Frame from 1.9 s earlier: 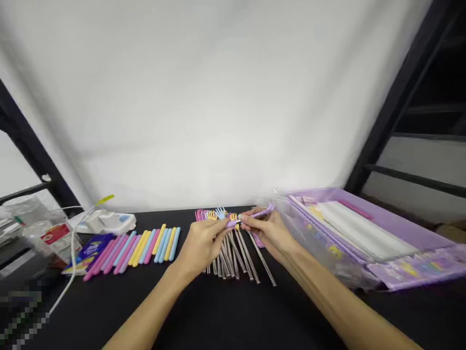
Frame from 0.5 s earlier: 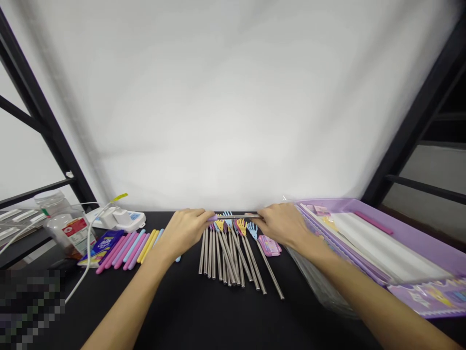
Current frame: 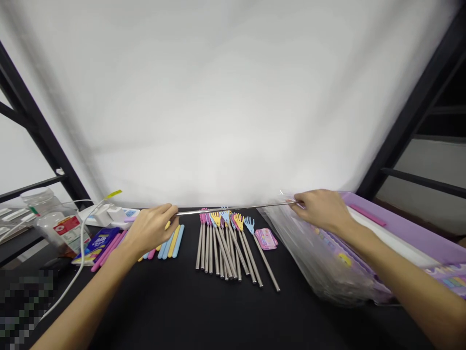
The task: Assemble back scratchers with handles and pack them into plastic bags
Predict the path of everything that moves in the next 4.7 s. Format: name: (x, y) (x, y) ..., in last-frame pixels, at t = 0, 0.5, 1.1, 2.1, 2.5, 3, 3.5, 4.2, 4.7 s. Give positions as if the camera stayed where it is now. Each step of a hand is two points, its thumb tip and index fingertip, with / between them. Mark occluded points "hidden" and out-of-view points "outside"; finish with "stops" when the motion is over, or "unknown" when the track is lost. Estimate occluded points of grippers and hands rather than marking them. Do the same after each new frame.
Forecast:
purple telescopic back scratcher: (233, 208) (241, 205) (231, 225) (229, 212) (226, 204) (226, 205) (244, 209) (241, 220) (225, 212)
left hand: (172, 214)/(170, 219) (165, 212)/(168, 209) (235, 226)/(231, 227) (219, 216)/(224, 208) (182, 201)/(181, 200) (183, 202)/(186, 196) (195, 209)/(197, 206) (228, 220)/(225, 217) (218, 216)/(224, 203)
right hand: (292, 202)/(303, 211) (309, 203)/(320, 212) (246, 218)/(245, 220) (252, 214)/(270, 223) (281, 210)/(307, 217) (298, 205)/(311, 213) (290, 209)/(296, 216) (246, 220)/(257, 227) (260, 214)/(275, 222)

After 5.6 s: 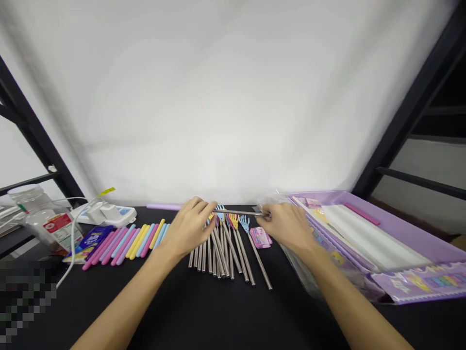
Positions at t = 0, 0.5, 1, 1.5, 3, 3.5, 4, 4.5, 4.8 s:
purple telescopic back scratcher: (221, 211) (230, 222) (232, 232) (220, 216) (221, 217) (227, 221) (221, 220) (222, 216) (211, 229)
clear plastic bag: hidden hidden hidden (293, 236) (325, 202) (301, 234) (237, 232) (243, 213) (282, 176)
left hand: (214, 215)/(217, 208) (219, 222)/(229, 218) (234, 235)/(228, 247) (219, 220)/(224, 211) (222, 214)/(230, 213) (229, 219)/(237, 214) (223, 214)/(228, 210) (224, 219)/(229, 216) (217, 229)/(217, 239)
right hand: (263, 214)/(268, 222) (253, 224)/(261, 226) (242, 222)/(243, 228) (282, 209)/(279, 209) (320, 179)/(322, 180) (289, 221)/(288, 223) (228, 217)/(225, 224) (235, 229)/(238, 233) (259, 197)/(260, 203)

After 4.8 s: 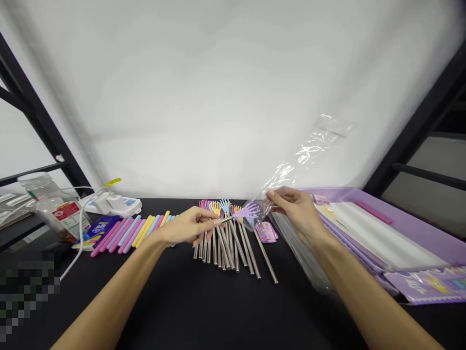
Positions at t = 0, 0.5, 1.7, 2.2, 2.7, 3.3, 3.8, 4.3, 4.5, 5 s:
purple telescopic back scratcher: (217, 222) (215, 226) (232, 212) (250, 208) (262, 202) (265, 197) (261, 198) (252, 218) (244, 251) (238, 278)
clear plastic bag: (293, 170) (297, 163) (293, 180) (277, 194) (272, 193) (265, 198) (261, 198) (250, 224) (246, 259) (238, 281)
left hand: (223, 221)/(222, 232) (223, 228)/(221, 232) (231, 216)/(228, 206) (232, 216)/(225, 233) (238, 230)/(233, 230) (246, 252)/(241, 213) (244, 226)/(237, 233) (242, 231)/(237, 215) (228, 206)/(227, 191) (237, 224)/(228, 196)
right hand: (267, 191)/(268, 198) (267, 190)/(268, 200) (248, 200)/(246, 208) (245, 207)/(243, 214) (246, 210)/(241, 212) (255, 196)/(253, 194) (251, 200)/(246, 197) (243, 226)/(240, 221) (242, 270)/(233, 257) (255, 222)/(261, 220)

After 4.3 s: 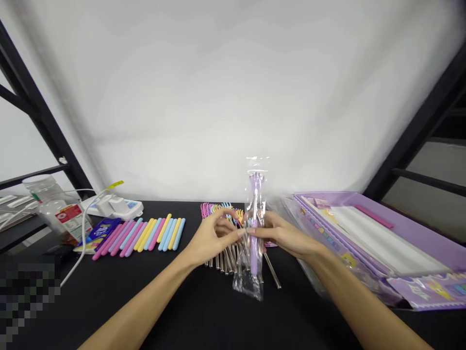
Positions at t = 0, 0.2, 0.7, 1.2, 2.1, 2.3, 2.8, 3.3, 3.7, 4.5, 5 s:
purple telescopic back scratcher: (255, 222) (248, 255) (242, 282) (244, 292) (245, 294) (245, 294) (245, 295) (245, 295) (245, 295) (244, 299) (238, 299)
clear plastic bag: (253, 227) (249, 263) (242, 285) (243, 292) (244, 294) (244, 294) (244, 295) (244, 295) (243, 295) (241, 297) (235, 297)
small pink label card: (267, 239) (267, 239) (267, 239) (267, 239) (267, 239) (267, 239) (264, 234) (265, 215) (239, 224) (239, 223) (243, 218)
left hand: (246, 234)/(240, 218) (232, 210)/(230, 194) (240, 227)/(231, 199) (245, 240)/(240, 209) (248, 242)/(242, 211) (248, 242)/(242, 210) (248, 243)/(243, 211) (249, 243)/(243, 211) (247, 244)/(243, 208) (249, 247)/(245, 206) (253, 252)/(242, 201)
right hand: (246, 230)/(243, 225) (246, 274)/(237, 261) (258, 226)/(263, 224) (268, 249)/(262, 225) (267, 251)/(264, 227) (267, 252)/(262, 225) (261, 246)/(257, 224) (262, 222)/(262, 207) (244, 231)/(252, 205) (243, 222)/(247, 223) (252, 217)/(252, 212)

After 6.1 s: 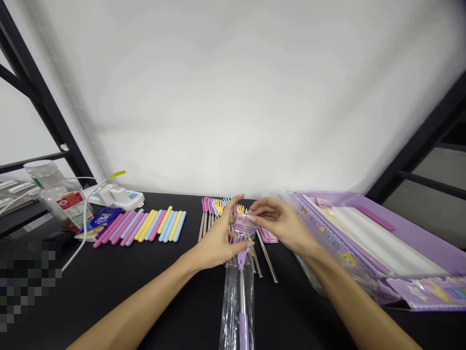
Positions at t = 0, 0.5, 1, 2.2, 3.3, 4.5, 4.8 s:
purple telescopic back scratcher: (242, 294) (260, 237) (355, 219) hidden hidden hidden hidden
clear plastic bag: (239, 291) (259, 239) (354, 216) hidden hidden hidden hidden
small pink label card: (245, 224) (221, 185) (336, 174) hidden hidden hidden hidden
metal scratcher rod with blue claw: (264, 248) (264, 248) (264, 248) (264, 248) (255, 222) (278, 197) (282, 196)
light blue handle grip: (180, 227) (180, 227) (180, 227) (180, 227) (180, 227) (213, 201) (215, 200)
left hand: (256, 244)/(241, 196) (236, 194)/(217, 171) (314, 230)/(311, 200) (233, 215)/(237, 218) (224, 215)/(224, 217) (217, 203)/(222, 197) (218, 204)/(224, 197)
right hand: (249, 216)/(251, 211) (244, 228)/(256, 224) (340, 205)/(350, 205) (259, 205)/(256, 208) (257, 227)/(261, 221) (264, 192)/(267, 193) (267, 191)/(269, 192)

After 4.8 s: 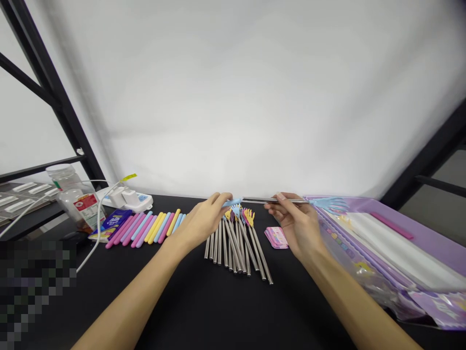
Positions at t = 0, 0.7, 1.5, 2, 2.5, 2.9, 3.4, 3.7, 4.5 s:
metal scratcher rod with blue claw: (293, 201) (292, 204) (273, 206) (264, 210) (266, 201) (243, 197) (235, 195) (234, 204) (222, 199)
light blue handle grip: (224, 204) (231, 212) (230, 215) (231, 216) (208, 200) (155, 195) (124, 194) (146, 205) (114, 197)
left hand: (227, 208)/(232, 201) (236, 215)/(242, 208) (239, 218)/(243, 214) (241, 217)/(243, 210) (220, 205)/(221, 198) (214, 198)/(213, 195) (198, 189)/(195, 194) (220, 201)/(218, 205) (227, 203)/(235, 201)
right hand: (277, 196)/(279, 197) (275, 202)/(276, 206) (269, 204)/(270, 204) (259, 206)/(260, 210) (282, 195)/(285, 196) (284, 191)/(288, 193) (310, 186)/(312, 194) (281, 194)/(278, 199) (291, 189)/(291, 198)

